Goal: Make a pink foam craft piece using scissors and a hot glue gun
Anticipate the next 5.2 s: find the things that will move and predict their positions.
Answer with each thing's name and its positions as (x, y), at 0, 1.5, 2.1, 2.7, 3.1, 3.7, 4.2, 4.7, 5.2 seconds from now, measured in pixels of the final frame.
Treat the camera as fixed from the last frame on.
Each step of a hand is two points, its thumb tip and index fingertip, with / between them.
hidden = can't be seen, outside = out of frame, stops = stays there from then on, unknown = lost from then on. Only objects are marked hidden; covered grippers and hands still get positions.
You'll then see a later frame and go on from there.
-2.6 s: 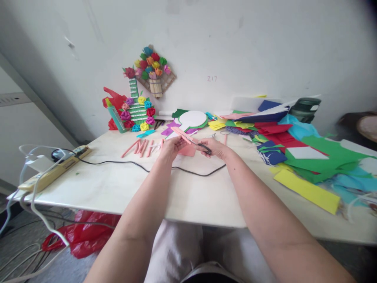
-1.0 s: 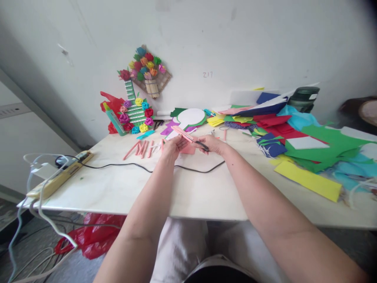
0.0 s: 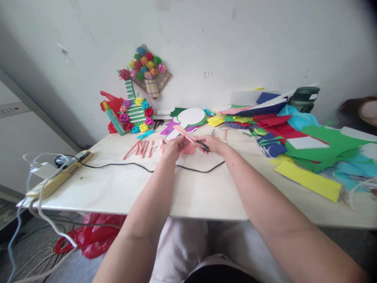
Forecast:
right hand: (192, 144)/(192, 147) (191, 143)/(192, 146) (191, 143)/(193, 146) (190, 146)/(194, 148) (190, 147)/(190, 134) (190, 146)/(188, 144) (190, 146)/(193, 150) stops

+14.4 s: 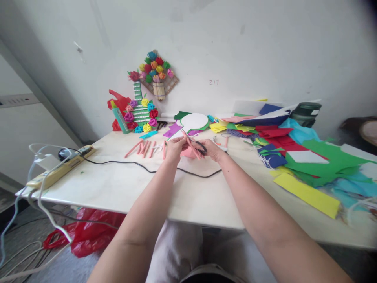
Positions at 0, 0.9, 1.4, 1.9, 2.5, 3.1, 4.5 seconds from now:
black-handled scissors: (196, 146) (196, 145) (196, 145) (200, 142) (229, 140) (233, 140) (233, 145)
right hand: (192, 143)/(196, 152) (192, 143)/(196, 152) (192, 143)/(197, 152) (196, 140)/(199, 145) (228, 141)/(230, 142) (233, 146)/(236, 143) (193, 147)/(192, 150)

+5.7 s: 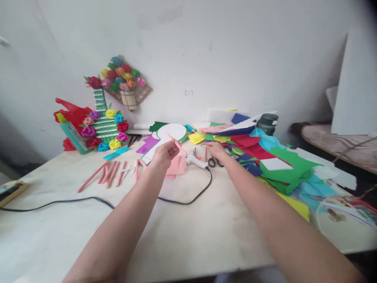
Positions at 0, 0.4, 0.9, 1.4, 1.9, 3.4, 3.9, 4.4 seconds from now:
right hand: (207, 147)/(204, 146) (217, 130)/(214, 127) (211, 139)/(213, 135) (216, 137)/(218, 140) (215, 137)/(216, 137) (215, 143)/(213, 142) unknown

